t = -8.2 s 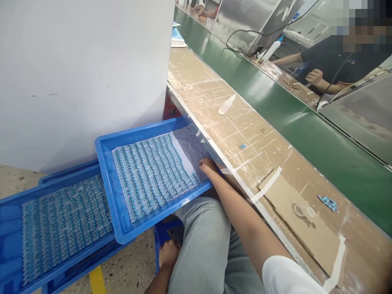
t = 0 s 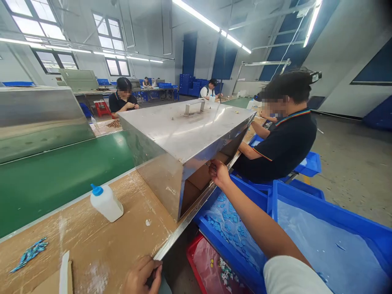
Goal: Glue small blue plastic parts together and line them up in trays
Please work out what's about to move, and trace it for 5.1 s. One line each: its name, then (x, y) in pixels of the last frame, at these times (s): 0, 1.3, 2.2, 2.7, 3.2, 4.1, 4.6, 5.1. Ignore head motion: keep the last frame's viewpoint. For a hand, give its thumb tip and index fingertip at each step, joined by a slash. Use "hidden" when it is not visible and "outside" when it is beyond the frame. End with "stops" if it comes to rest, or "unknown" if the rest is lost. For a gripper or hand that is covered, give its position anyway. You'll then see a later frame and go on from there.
thin blue plastic piece: hidden hidden hidden hidden hidden (55, 247) (10, 293) outside
right hand: (210, 159)/(215, 165) outside unknown

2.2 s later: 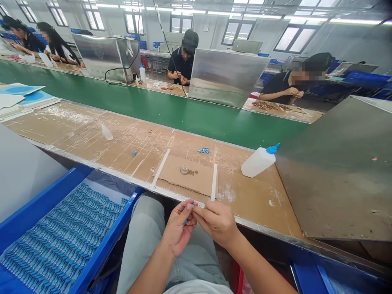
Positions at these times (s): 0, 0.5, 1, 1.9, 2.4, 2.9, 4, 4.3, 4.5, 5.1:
blue oval plastic base: (194, 192) (177, 184) (164, 177) (160, 161) (167, 163) (167, 165) (174, 170) (173, 172) stops
blue oval plastic base: (186, 222) (174, 201) (161, 194) (159, 177) (166, 178) hidden hidden hidden hidden hidden
thin blue plastic piece: hidden hidden hidden (215, 155) (208, 158) (186, 165) (183, 170) (183, 173) (182, 173) (180, 177)
left hand: (191, 205)/(192, 201) (176, 189)/(175, 184) (162, 182)/(163, 177) (161, 166)/(160, 160) (168, 168)/(167, 164) (169, 169)/(168, 166) (176, 176)/(176, 171) (176, 178)/(176, 172) (176, 178)/(175, 173) (177, 182)/(175, 176)
right hand: (197, 211)/(191, 208) (213, 150)/(210, 148) (207, 149)/(205, 149) (215, 157)/(215, 155) (208, 158)/(209, 156) (189, 167)/(186, 166) (184, 174)/(186, 167) (184, 178)/(185, 170) (183, 179)/(184, 171) (181, 181)/(180, 174)

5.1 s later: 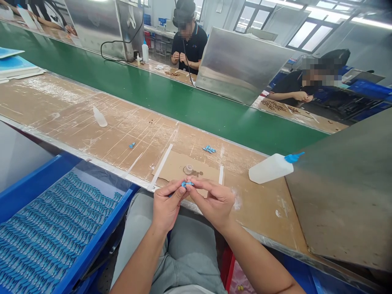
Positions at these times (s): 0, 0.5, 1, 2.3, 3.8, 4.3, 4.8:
blue oval plastic base: (184, 185) (185, 189) (181, 196) (145, 155) (144, 151) stops
blue oval plastic base: hidden hidden hidden (129, 196) (181, 198) (182, 182) (173, 180)
blue oval plastic base: hidden hidden hidden (128, 208) hidden (178, 201) (168, 197)
left hand: (185, 189)/(183, 181) (185, 194)/(181, 185) (181, 197)/(177, 192) (124, 191)/(133, 176) unknown
right hand: (190, 189)/(191, 182) (190, 191)/(194, 183) (183, 194)/(188, 187) (146, 154)/(149, 151) (185, 199)/(189, 195) (203, 181)/(203, 177) (205, 149)/(201, 148)

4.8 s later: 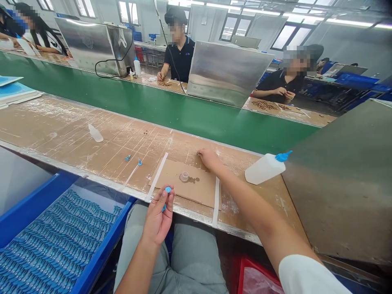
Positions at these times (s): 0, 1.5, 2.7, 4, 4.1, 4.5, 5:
blue oval plastic base: (168, 189) (169, 184) (176, 189) (173, 196) (173, 196) (173, 207) (167, 217)
thin blue plastic piece: hidden (189, 171) (185, 185) (179, 193) (180, 194) (180, 200) (175, 208)
left hand: (167, 194)/(164, 186) (168, 188)/(166, 181) (174, 192)/(175, 185) (174, 198)/(175, 190) (175, 199)/(175, 192) (174, 207)/(172, 201) (172, 212)/(167, 210)
right hand: (199, 155)/(196, 154) (191, 173)/(189, 170) (185, 189)/(187, 181) (180, 198)/(179, 193) (179, 199)/(180, 194) (178, 205)/(182, 191) (168, 213)/(172, 201)

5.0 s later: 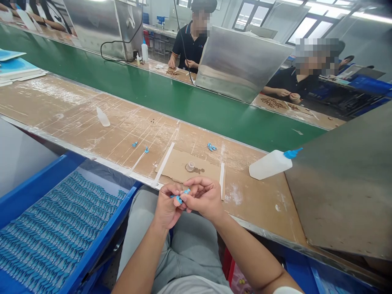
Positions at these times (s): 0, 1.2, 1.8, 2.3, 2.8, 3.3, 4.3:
blue oval plastic base: (179, 199) (166, 192) (160, 165) (155, 157) (151, 152) stops
blue oval plastic base: hidden hidden (147, 200) (131, 201) (128, 206) (142, 198) (177, 196)
thin blue plastic piece: (186, 192) (173, 184) hidden hidden hidden hidden hidden
left hand: (183, 196)/(177, 194) (168, 192)/(167, 189) (147, 183)/(152, 180) (123, 188)/(135, 179) (124, 189)/(136, 180) (143, 191)/(150, 183) (175, 196)/(179, 191)
right hand: (181, 195)/(184, 186) (170, 193)/(175, 177) (161, 163)/(166, 157) (151, 152)/(154, 148) (137, 198)/(132, 190) (150, 210)/(142, 200) (185, 192)/(185, 184)

